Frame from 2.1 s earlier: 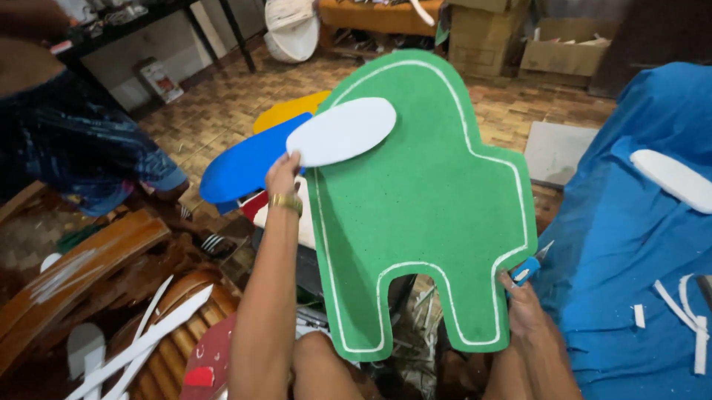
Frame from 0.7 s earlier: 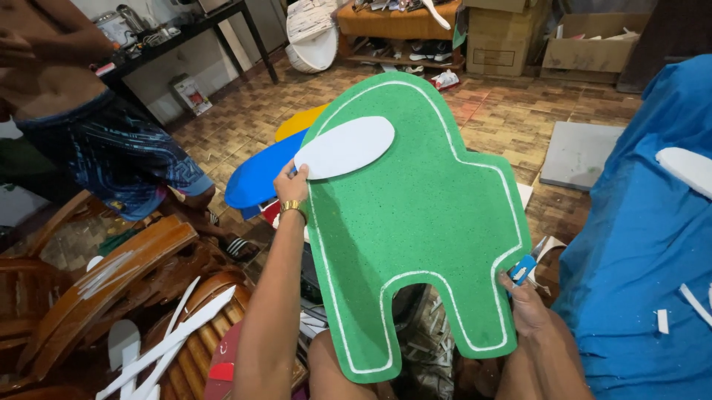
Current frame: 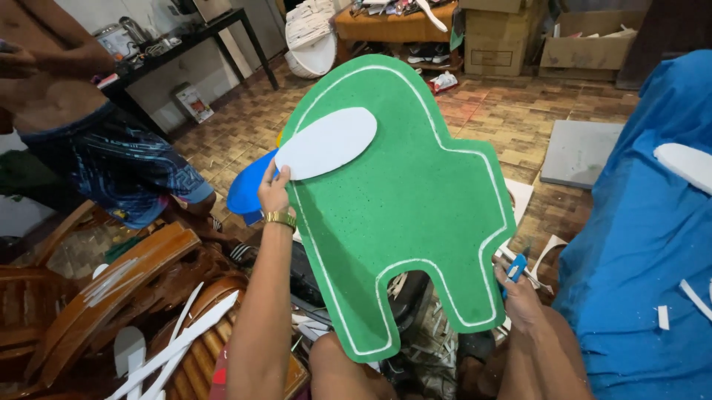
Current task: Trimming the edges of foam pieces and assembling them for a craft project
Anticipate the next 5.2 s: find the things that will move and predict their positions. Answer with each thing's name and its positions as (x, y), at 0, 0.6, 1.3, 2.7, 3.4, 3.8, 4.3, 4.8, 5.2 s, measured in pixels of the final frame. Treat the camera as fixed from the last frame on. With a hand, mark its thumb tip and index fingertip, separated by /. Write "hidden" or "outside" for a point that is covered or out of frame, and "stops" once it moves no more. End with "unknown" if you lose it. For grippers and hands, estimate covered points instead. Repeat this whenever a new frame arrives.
green foam character cutout: (395, 200) (394, 202) (396, 205) (395, 221) stops
white foam oval visor: (327, 143) (328, 147) (330, 149) (332, 161) (332, 163) (333, 161) stops
left hand: (286, 170)/(272, 158) (288, 173)/(275, 163) (291, 176)/(279, 165) (291, 185)/(280, 177) (292, 187)/(281, 179) (293, 185)/(281, 177) (292, 185)/(280, 178) (293, 184)/(281, 176) (294, 180)/(282, 172)

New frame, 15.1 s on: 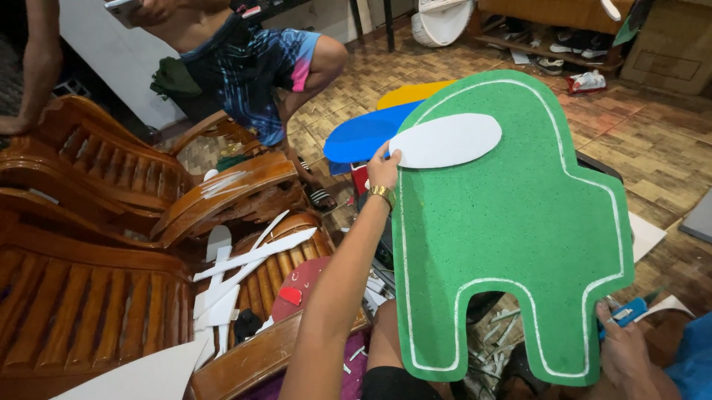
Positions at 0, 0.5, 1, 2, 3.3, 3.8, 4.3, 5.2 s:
green foam character cutout: (506, 219) (506, 219) (506, 218) (499, 223) (582, 234) (557, 238) (558, 231) (522, 198)
white foam oval visor: (445, 141) (446, 142) (445, 142) (442, 144) (534, 125) (512, 138) (507, 135) (465, 129)
blue utility knife: (627, 312) (626, 314) (626, 314) (626, 311) hidden hidden outside (630, 328)
left hand: (397, 155)/(388, 143) (398, 156)/(389, 144) (397, 156)/(389, 145) (395, 159)/(386, 148) (466, 123)/(463, 115) (453, 132)/(450, 124) (448, 137)/(445, 127) (411, 147)/(403, 134)

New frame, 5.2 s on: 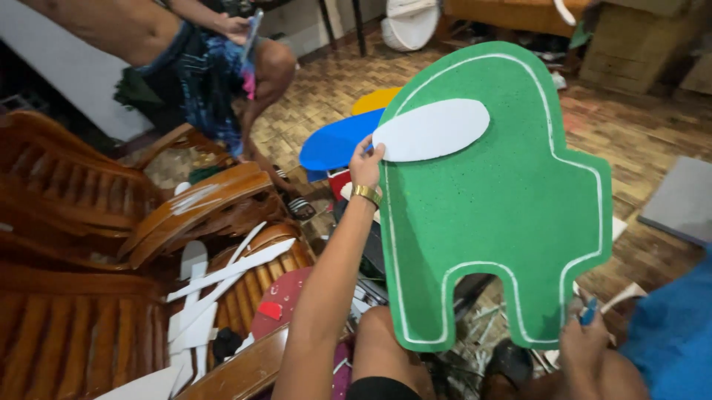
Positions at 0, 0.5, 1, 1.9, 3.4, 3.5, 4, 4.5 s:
green foam character cutout: (487, 194) (459, 193) (466, 198) (482, 208) (493, 214) stops
white foam oval visor: (432, 130) (418, 132) (421, 138) (429, 151) (439, 162) stops
blue utility knife: (589, 311) (583, 309) (567, 303) (555, 295) (590, 163) (590, 164) (588, 167) (582, 171)
left hand: (381, 148)/(373, 136) (380, 154)/(369, 142) (383, 159)/(373, 148) (384, 172)/(374, 159) (386, 173)/(379, 161) stops
right hand: (576, 307)/(581, 295) (573, 303)/(578, 292) (554, 306)/(558, 288) (543, 292)/(540, 281) (579, 166)/(581, 181) (579, 167)/(580, 181) (577, 171)/(578, 185) (572, 174)/(576, 185)

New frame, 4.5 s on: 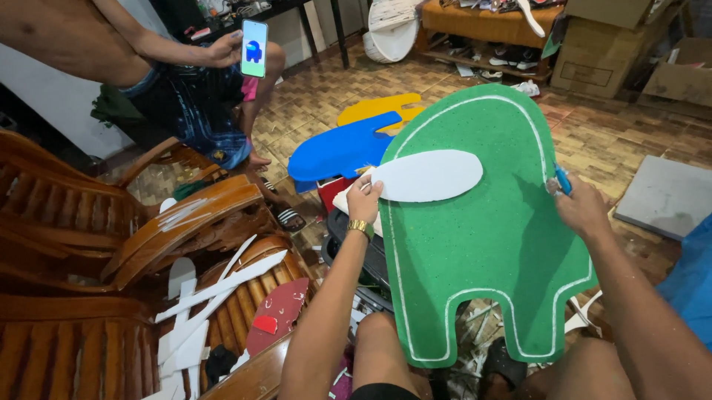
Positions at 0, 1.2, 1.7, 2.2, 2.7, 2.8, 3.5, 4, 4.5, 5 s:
white foam oval visor: (427, 176) (423, 173) (409, 175) (439, 162) (409, 180) (408, 180) (416, 178) stops
blue utility knife: (562, 181) (564, 184) (567, 185) (567, 190) (563, 186) (564, 185) (559, 188) (551, 189) stops
left hand: (379, 186)/(370, 179) (371, 182)/(366, 175) (360, 178)/(351, 164) (404, 129)/(402, 105) (363, 184)/(358, 176) (363, 184)/(359, 177) (374, 187)/(363, 183) stops
right hand: (553, 184)/(557, 194) (555, 187)/(554, 194) (556, 189)/(556, 195) (555, 194)/(556, 196) (555, 194)/(555, 198) (555, 193)/(555, 196) (551, 191)/(555, 178) (543, 192)/(549, 168) stops

